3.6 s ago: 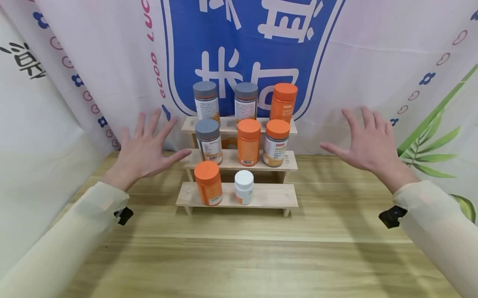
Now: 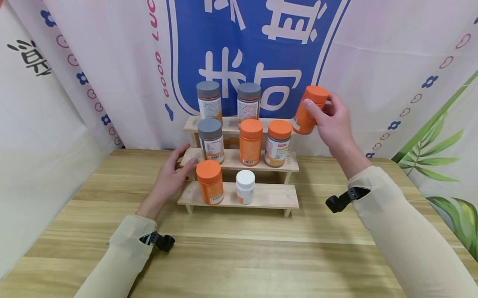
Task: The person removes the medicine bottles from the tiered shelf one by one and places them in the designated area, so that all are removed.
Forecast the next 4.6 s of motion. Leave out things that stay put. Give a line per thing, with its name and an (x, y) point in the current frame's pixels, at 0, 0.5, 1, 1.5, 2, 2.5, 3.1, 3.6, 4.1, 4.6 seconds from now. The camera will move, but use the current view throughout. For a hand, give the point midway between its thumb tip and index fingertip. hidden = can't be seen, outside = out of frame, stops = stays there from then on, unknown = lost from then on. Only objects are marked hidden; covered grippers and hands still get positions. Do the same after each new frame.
orange medicine bottle: (310, 110) (317, 112) (317, 114) (325, 124) (330, 133) (330, 139) (331, 148) (330, 154) (328, 159) (324, 162)
right hand: (304, 96) (313, 99) (313, 100) (320, 111) (325, 121) (325, 127) (326, 135) (324, 143) (324, 147) (319, 150)

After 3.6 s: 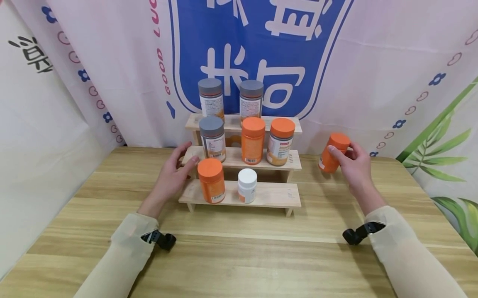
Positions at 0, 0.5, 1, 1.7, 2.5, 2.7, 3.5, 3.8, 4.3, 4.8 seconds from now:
orange medicine bottle: (334, 153) (332, 158) (327, 162) stops
right hand: (328, 141) (327, 146) (322, 149) (326, 148) (300, 110) (281, 104) (252, 83) (250, 83) (248, 90) (246, 95)

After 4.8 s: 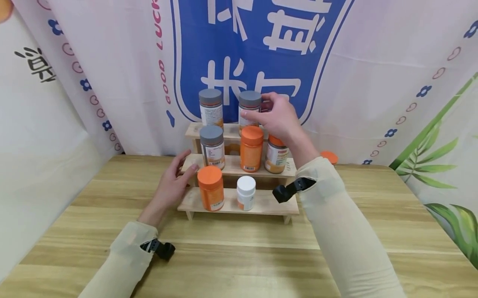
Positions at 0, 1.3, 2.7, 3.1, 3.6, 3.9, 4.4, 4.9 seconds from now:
gray-capped medicine bottle: (249, 111) (250, 111) (259, 97) (275, 89) (296, 88) (303, 87) (318, 96) (332, 107)
right hand: (245, 104) (242, 106) (251, 83) (269, 75) (289, 73) (297, 72) (314, 81) (327, 94)

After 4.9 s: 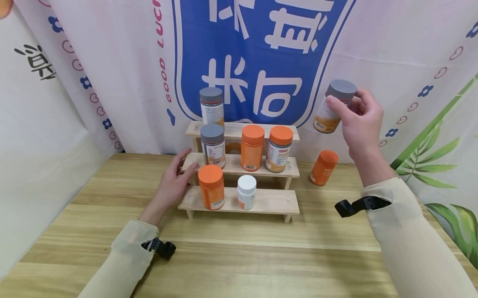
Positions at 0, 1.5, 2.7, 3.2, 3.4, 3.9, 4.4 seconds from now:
gray-capped medicine bottle: (334, 106) (334, 131) (366, 144) (352, 159) (348, 164) (343, 169) (341, 170)
right hand: (329, 93) (330, 119) (362, 132) (347, 147) (343, 152) (337, 159) (336, 159)

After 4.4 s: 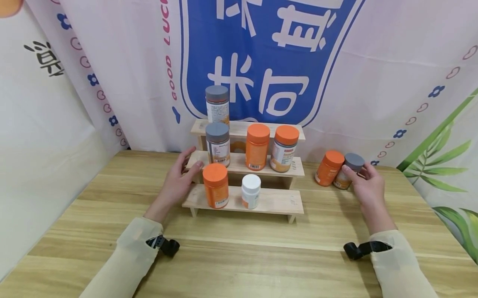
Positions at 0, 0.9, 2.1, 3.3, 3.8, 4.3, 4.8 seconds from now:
right hand: (342, 159) (344, 160) (337, 135) (247, 95) (226, 93) (218, 95) (214, 96)

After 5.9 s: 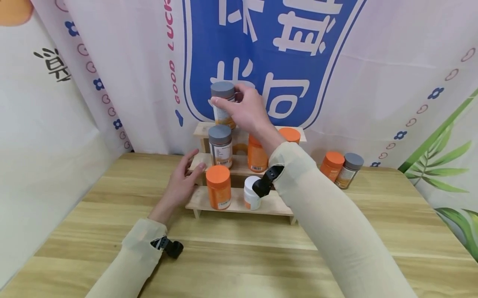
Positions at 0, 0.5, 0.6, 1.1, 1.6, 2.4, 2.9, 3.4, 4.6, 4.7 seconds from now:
gray-capped medicine bottle: (223, 105) (238, 97) (243, 96) (262, 96) (286, 96) (328, 100) (350, 107) (361, 115) (377, 138) (378, 140)
right hand: (213, 93) (228, 83) (232, 83) (251, 80) (277, 80) (318, 86) (342, 91) (353, 100) (369, 124) (369, 126)

